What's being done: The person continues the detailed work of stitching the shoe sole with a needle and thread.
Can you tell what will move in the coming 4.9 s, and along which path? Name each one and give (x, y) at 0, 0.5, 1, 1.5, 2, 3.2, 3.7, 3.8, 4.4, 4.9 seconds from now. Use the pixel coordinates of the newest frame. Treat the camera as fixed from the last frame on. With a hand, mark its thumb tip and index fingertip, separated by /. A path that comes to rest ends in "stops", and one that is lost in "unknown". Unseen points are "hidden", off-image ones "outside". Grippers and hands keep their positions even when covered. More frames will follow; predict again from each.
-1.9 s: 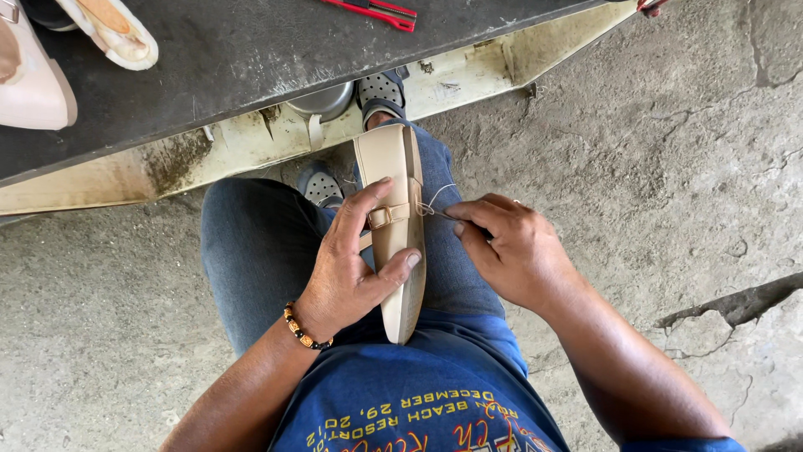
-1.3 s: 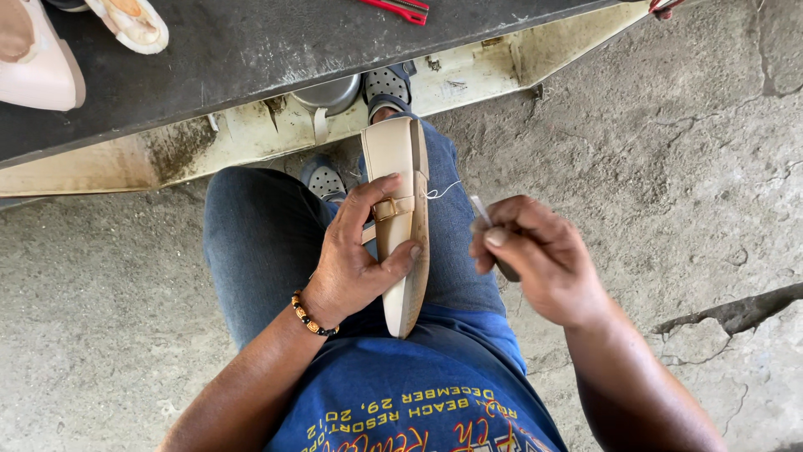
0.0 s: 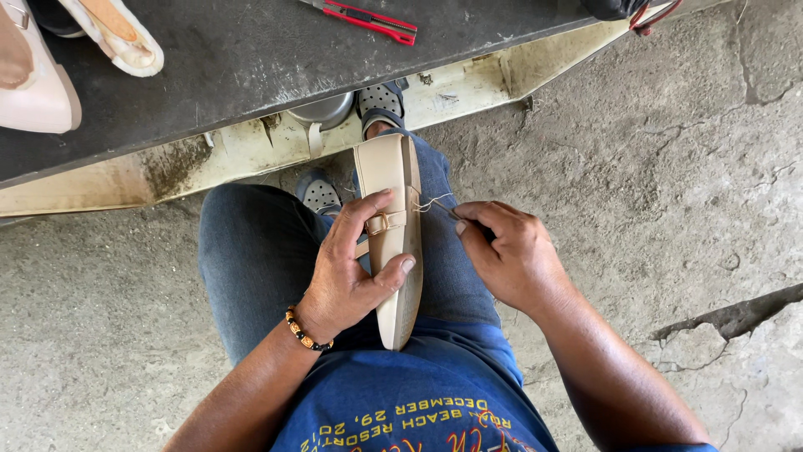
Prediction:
stitching awl: (467, 223) (453, 229) (453, 227) (452, 217) (464, 227) (457, 219) (456, 226) (460, 223) (760, 196) (459, 207)
white thread: (434, 201) (429, 199) (429, 198) (430, 200) (430, 201) (435, 204) (436, 208) (434, 205) (588, 166) (430, 184)
right hand: (460, 230)/(453, 221) (451, 238)/(444, 232) (449, 235)/(440, 229) (447, 222)/(438, 216) (467, 236)/(464, 231) (456, 225)/(447, 221) (454, 231)/(447, 227) (469, 237)/(452, 241) (762, 171)/(751, 135) (444, 219)/(446, 197)

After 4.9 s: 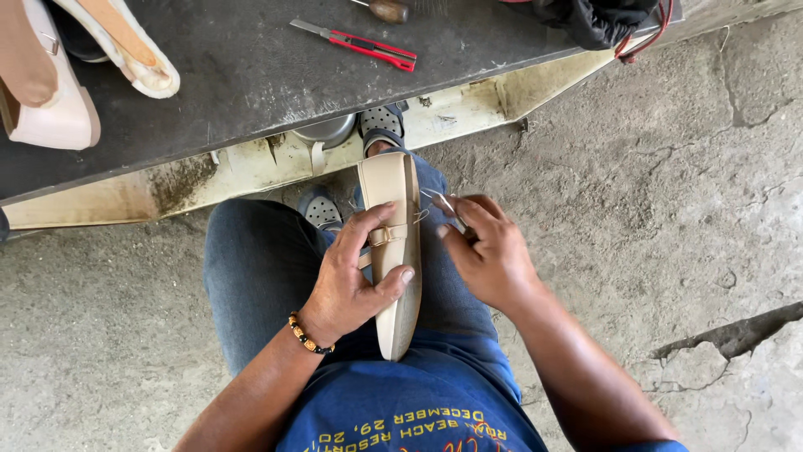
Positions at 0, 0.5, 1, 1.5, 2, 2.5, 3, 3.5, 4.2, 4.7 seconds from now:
beige flat shoe with buckle: (394, 254) (396, 253) (395, 252) (398, 250) (394, 254) (392, 252) (397, 253) (410, 258) (405, 245) (415, 273)
stitching awl: (458, 221) (513, 224) (440, 226) (480, 221) (446, 253) (447, 260) (449, 242) (453, 241) (440, 235) (443, 241)
white thread: (430, 198) (437, 226) (425, 217) (455, 208) (424, 243) (423, 230) (423, 230) (423, 230) hidden hidden
left hand: (411, 276)/(393, 211) (414, 280)/(361, 201) (355, 255)/(337, 273) (405, 269)/(396, 251) (391, 276)/(396, 252) (388, 277)/(393, 251) (398, 267)/(411, 243) (415, 262)/(414, 264) (408, 256)/(415, 250) (397, 263)/(399, 257)
right hand: (443, 232)/(446, 212) (497, 231)/(481, 265) (404, 250)/(441, 235) (443, 229)/(446, 229) (437, 269)/(427, 237) (448, 269)/(426, 247) (468, 257)/(437, 240) (465, 246)/(428, 239) (444, 246)/(439, 239) (447, 244)/(438, 250)

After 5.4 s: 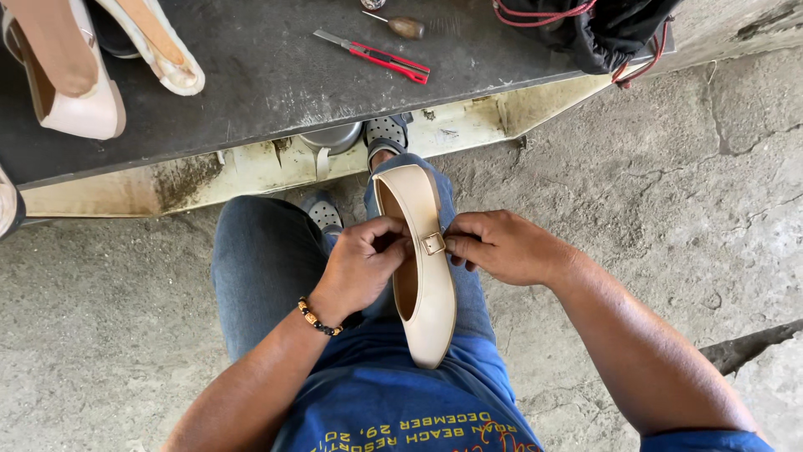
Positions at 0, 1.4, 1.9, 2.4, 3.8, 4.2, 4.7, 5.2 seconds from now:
beige flat shoe with buckle: (420, 264) (402, 253) stops
stitching awl: (450, 247) (439, 242) (432, 247) (452, 242) (459, 251) (454, 258) (451, 237) (453, 239)
left hand: (414, 248)/(415, 239) (394, 229)/(397, 236) (295, 204)/(275, 177) (423, 294)/(391, 215) (415, 277)/(406, 218) stops
right hand: (449, 248)/(449, 259) (410, 280)/(435, 264) (412, 280)/(431, 273) (458, 252)/(445, 243) (462, 261)/(453, 256) (460, 271)/(450, 262) (455, 249)/(444, 237) (461, 251)/(449, 242)

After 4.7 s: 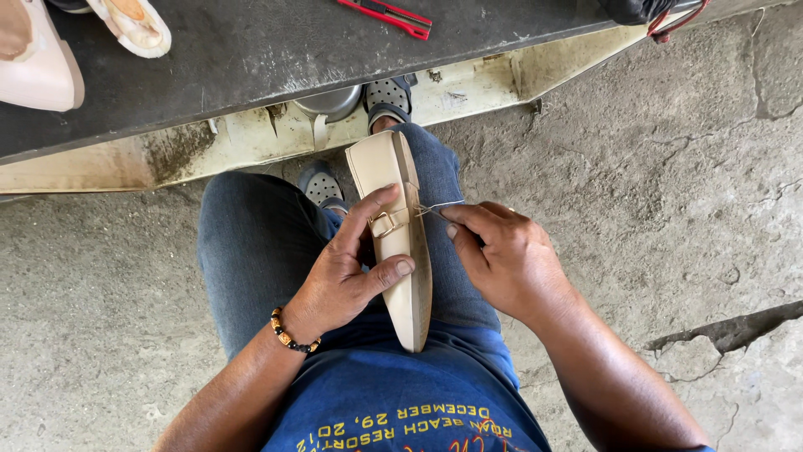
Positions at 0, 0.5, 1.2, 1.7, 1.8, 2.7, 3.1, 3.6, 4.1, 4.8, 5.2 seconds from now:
stitching awl: (452, 221) (454, 224) (479, 214) (447, 220) (442, 219) (440, 306) (457, 231) (425, 226) (456, 224) (436, 209) (425, 208)
white thread: (439, 206) (443, 212) (442, 197) (437, 195) (435, 196) (436, 210) (433, 210) (284, 194) (430, 207) (420, 203) (344, 227)
left hand: (410, 270)/(397, 202) (411, 271)/(397, 200) (391, 265)/(352, 184) (415, 257)/(403, 186) (414, 257)/(401, 185) (408, 243)/(400, 189) (409, 234)/(404, 181) (194, 191)/(187, 159) (402, 244)/(334, 160) (383, 229)/(371, 259) (327, 223)/(300, 254)
right hand: (456, 234)/(444, 221) (463, 237)/(450, 226) (466, 230)/(461, 191) (453, 236)/(444, 223) (448, 234)/(438, 220) (439, 310)/(435, 323) (419, 256)/(444, 232) (398, 265)/(430, 234) (446, 243)/(437, 191) (394, 243)/(439, 223) (398, 237)/(426, 227)

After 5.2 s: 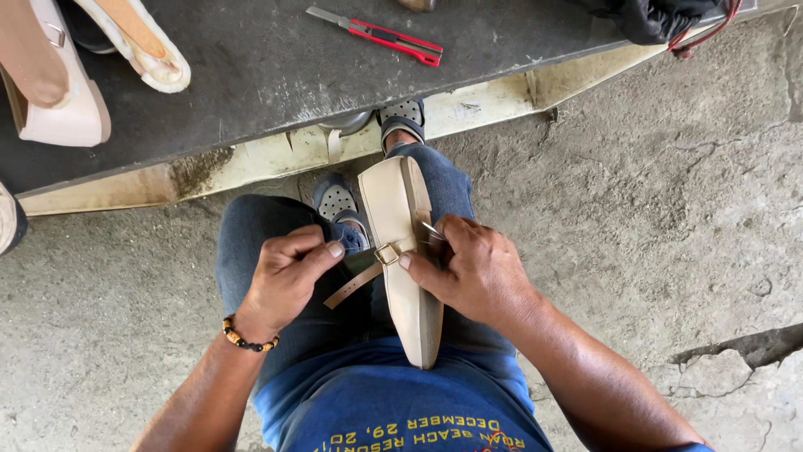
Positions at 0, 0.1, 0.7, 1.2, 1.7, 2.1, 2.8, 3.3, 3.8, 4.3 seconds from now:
beige flat shoe with buckle: (405, 259) (406, 261) (418, 277) (412, 264) (413, 262) (416, 263) (431, 263) (432, 258) (434, 266) (427, 265)
stitching awl: (438, 236) (447, 242) (491, 273) (457, 282) (462, 279) (463, 269) (467, 257) (462, 255) (467, 252) (488, 249)
white thread: (358, 252) (364, 253) (457, 286) (457, 245) (457, 245) (457, 245) (457, 245) (457, 245) hidden hidden
left hand: (341, 251)/(315, 282) (350, 249)/(339, 279) (415, 301)/(421, 280) (408, 282)/(418, 257) (407, 281)/(417, 259) (400, 296)/(426, 267) (435, 282)/(442, 267) (439, 271)/(443, 254) (397, 264)/(411, 260) (415, 276)/(430, 262)
right hand: (411, 265)/(439, 255) (416, 267)/(444, 248) (491, 291)/(474, 274) (463, 303)/(442, 270) (471, 294)/(448, 270) (491, 286)/(461, 266) (492, 269)/(454, 264) (474, 259)/(488, 276) (471, 259)/(479, 274) (458, 262)/(512, 270)

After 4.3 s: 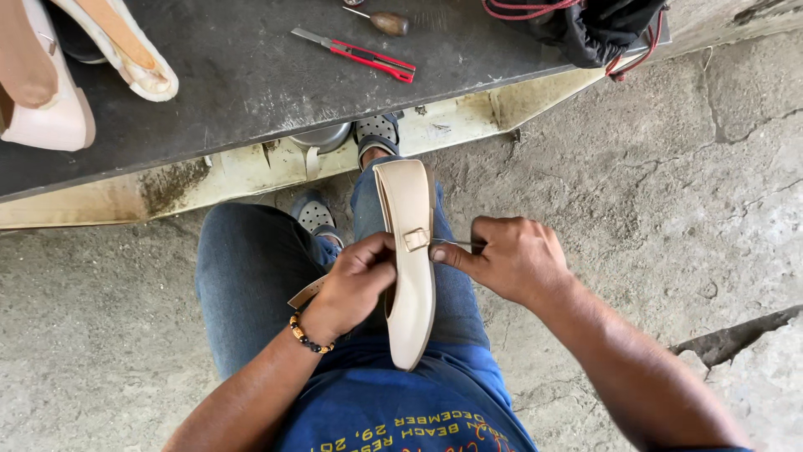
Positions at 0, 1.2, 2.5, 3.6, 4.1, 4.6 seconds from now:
beige flat shoe with buckle: (409, 261) (391, 255) (392, 261) (391, 255) (390, 256) (384, 258)
stitching awl: (465, 244) (424, 252) (432, 257) (443, 252) (449, 266) hidden
white thread: hidden (434, 238) (434, 238) (433, 244) (423, 256) hidden
left hand: (398, 273)/(412, 259) (376, 290)/(369, 260) (264, 372)/(210, 309) (377, 272)/(367, 273) (376, 274)/(362, 275) (372, 271)/(354, 272)
right hand: (438, 255)/(487, 264) (393, 301)/(427, 287) (401, 304)/(424, 283) (448, 262)/(437, 253) (462, 271)/(453, 274) unknown

